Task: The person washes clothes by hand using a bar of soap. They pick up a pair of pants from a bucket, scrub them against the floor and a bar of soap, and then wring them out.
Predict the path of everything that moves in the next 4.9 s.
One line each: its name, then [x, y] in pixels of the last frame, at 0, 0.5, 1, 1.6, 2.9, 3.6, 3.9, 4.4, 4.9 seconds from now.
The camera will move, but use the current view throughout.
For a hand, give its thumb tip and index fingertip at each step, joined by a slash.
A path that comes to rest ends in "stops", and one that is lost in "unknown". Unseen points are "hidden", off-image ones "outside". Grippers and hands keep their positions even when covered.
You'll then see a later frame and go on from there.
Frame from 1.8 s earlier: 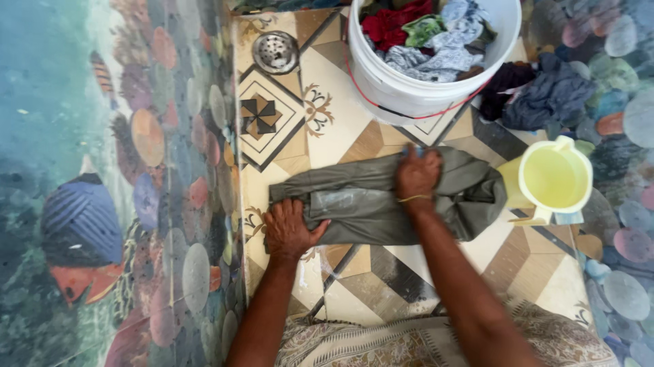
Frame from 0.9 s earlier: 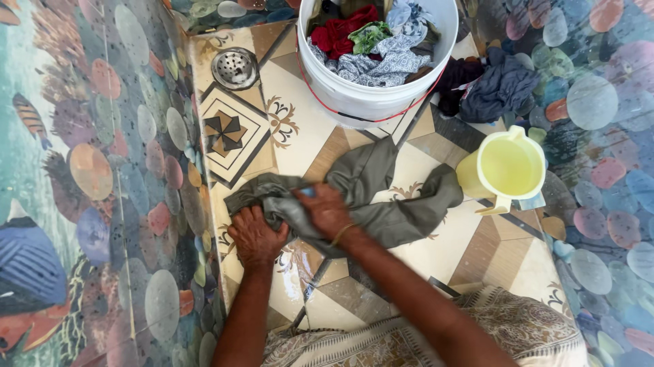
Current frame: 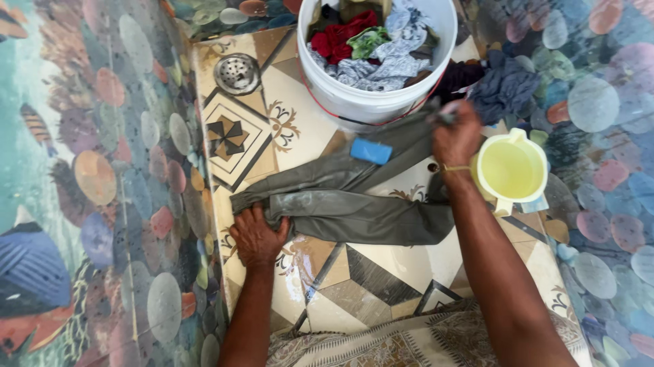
olive-grey pants: [342, 194] [335, 206] [346, 196] [338, 203] [322, 204] [317, 210] [314, 220] [313, 213] [310, 229]
blue soap bar: [371, 152] [329, 172] [421, 143] [440, 133] [352, 166] [404, 136] [391, 140] [339, 210] [335, 225]
left hand: [286, 217]/[256, 204] [294, 227]/[258, 204] [261, 230]/[253, 215] [292, 205]/[287, 186] [268, 212]/[268, 204] [269, 217]/[269, 210] [271, 220]/[275, 215] [303, 233]/[295, 209] [312, 258]/[284, 204]
right hand: [433, 115]/[441, 110] [328, 184]/[334, 159] [391, 155]/[392, 147] [391, 159]/[394, 153] [353, 180]/[343, 172] [404, 139]/[406, 128] [386, 143]/[392, 132] [340, 215]/[345, 212] [337, 238]/[331, 228]

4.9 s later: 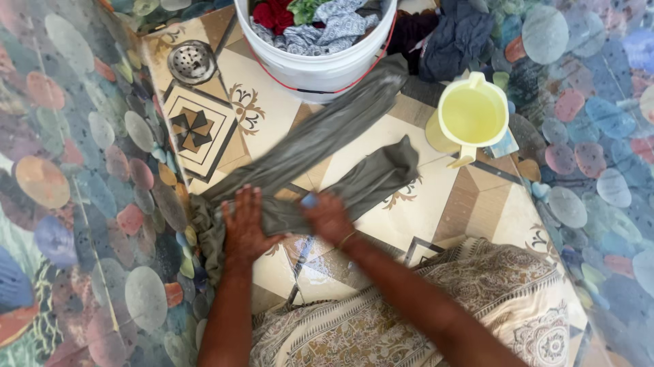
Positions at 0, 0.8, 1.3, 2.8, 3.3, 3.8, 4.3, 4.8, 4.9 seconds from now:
olive-grey pants: [284, 209] [294, 199] [277, 199] [281, 200] [283, 196] [283, 198] [284, 202] stops
blue soap bar: [309, 201] [423, 167] [367, 156] [378, 155] [421, 130] [400, 141] [377, 146] [355, 135] [374, 103]
left hand: [291, 235]/[255, 189] [369, 192]/[355, 167] [333, 196]/[324, 183] [370, 191]/[369, 186] [360, 190]/[359, 188] [350, 188]/[345, 182] [363, 203]/[361, 194] [367, 203]/[362, 194] [362, 199]/[354, 185]
right hand: [312, 212]/[305, 204] [408, 169]/[411, 165] [363, 161]/[367, 154] [367, 173]/[370, 164] [395, 144]/[404, 136] [383, 151]/[388, 144] [369, 148]/[374, 141] [361, 151]/[359, 130] [392, 106]/[391, 99]

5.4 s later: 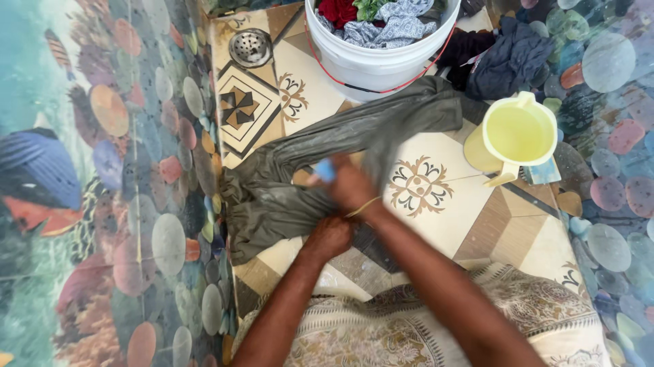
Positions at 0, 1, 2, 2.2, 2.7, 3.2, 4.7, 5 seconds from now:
olive-grey pants: [301, 199] [334, 184] [341, 169] [347, 166] [345, 160] [343, 155] [356, 90] [352, 161]
blue soap bar: [324, 170] [358, 168] [423, 122] [313, 208] [327, 186] [323, 187] [468, 62] [454, 150]
left hand: [348, 230]/[352, 226] [281, 216]/[272, 217] [281, 214]/[274, 217] [283, 215]/[275, 217] [281, 218]/[273, 219] [282, 219]/[272, 218] [252, 157]/[252, 154] [298, 231]/[304, 222]
right hand: [321, 182]/[331, 165] [345, 180]/[346, 170] [368, 152]/[368, 146] [324, 209]/[320, 203] [326, 194]/[322, 183] [312, 195]/[307, 179] [466, 73]/[464, 59] [461, 158]/[448, 138]

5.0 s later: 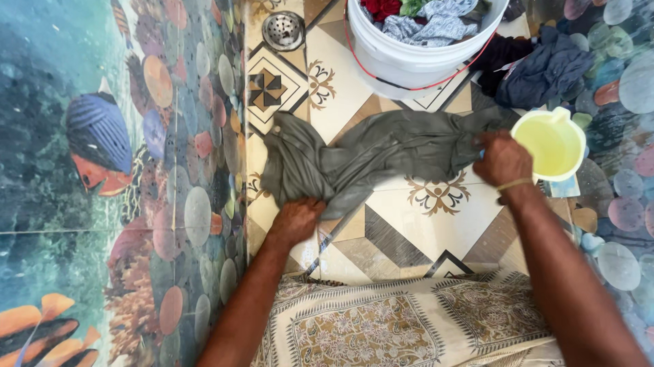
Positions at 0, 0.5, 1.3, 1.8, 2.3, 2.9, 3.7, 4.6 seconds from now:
olive-grey pants: [378, 151] [385, 147] [382, 146] [373, 164] [369, 171] [365, 170] [376, 159] [399, 160]
blue soap bar: [481, 155] [312, 167] [313, 145] [402, 123] [467, 112] [465, 123] [337, 177] [435, 129]
left hand: [315, 212]/[322, 204] [331, 203]/[294, 160] [323, 197]/[300, 190] [315, 194]/[311, 175] [323, 191]/[300, 195] [310, 189]/[296, 195] [304, 184]/[291, 190] [324, 159]/[307, 151]
right hand: [487, 163]/[478, 142] [311, 170]/[314, 146] [315, 154]/[310, 143] [399, 128]/[403, 121] [416, 127]/[417, 123] [451, 136]/[451, 126] [337, 194]/[327, 181] [434, 140]/[437, 122]

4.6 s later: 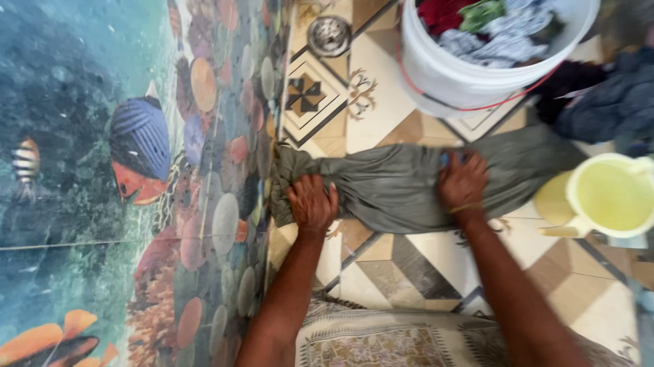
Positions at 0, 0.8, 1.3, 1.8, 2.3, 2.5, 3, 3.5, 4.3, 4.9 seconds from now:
olive-grey pants: [409, 189] [403, 232] [398, 201] [377, 203] [377, 202] [388, 203] [393, 199] [392, 197] [382, 206] [386, 203]
blue soap bar: [446, 159] [420, 192] [358, 175] [418, 149] [433, 154] [359, 172] [358, 195] [381, 199] [378, 170] [378, 170]
left hand: [332, 185]/[315, 175] [395, 194]/[417, 186] [336, 202]/[323, 203] [332, 199]/[323, 200] [335, 196]/[321, 201] [332, 194]/[322, 198] [327, 189]/[320, 193] stops
right hand: [445, 169]/[448, 151] [416, 198]/[425, 172] [352, 188]/[348, 169] [404, 162]/[405, 145] [423, 159]/[433, 151] [370, 183]/[367, 172] [362, 208]/[357, 190] [382, 215]/[377, 197] [400, 161]/[432, 142] [430, 163]/[471, 149]

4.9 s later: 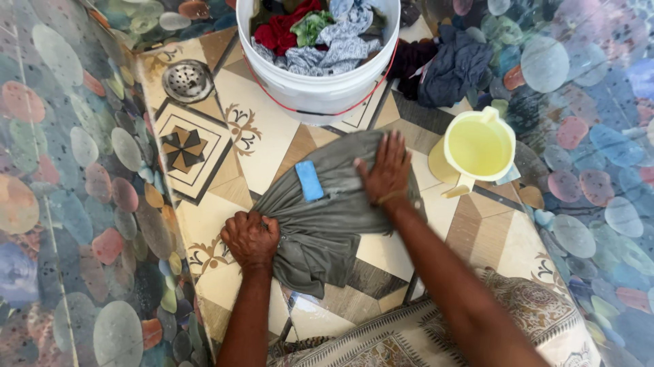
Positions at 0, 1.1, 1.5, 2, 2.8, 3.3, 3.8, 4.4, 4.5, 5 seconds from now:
olive-grey pants: [327, 209] [330, 206] [332, 199] [332, 202] [331, 204] [345, 187] [327, 209] stops
blue soap bar: [309, 180] [359, 143] [421, 126] stops
left hand: [263, 218]/[256, 223] [269, 214]/[252, 207] [265, 215]/[257, 216] [289, 232]/[239, 226] [300, 202]/[261, 203] [345, 219]/[338, 215] [272, 197]/[250, 205] [319, 215]/[321, 218] [313, 217]/[319, 219] [309, 199]/[308, 201]
right hand: [354, 156]/[387, 130] [360, 156]/[355, 137] [387, 138]/[391, 136] [477, 115]/[480, 130] [362, 169]/[395, 132] [364, 183]/[349, 170] [370, 168]/[377, 150] [339, 209]/[335, 208] [336, 211]/[331, 208] [337, 202]/[336, 193]

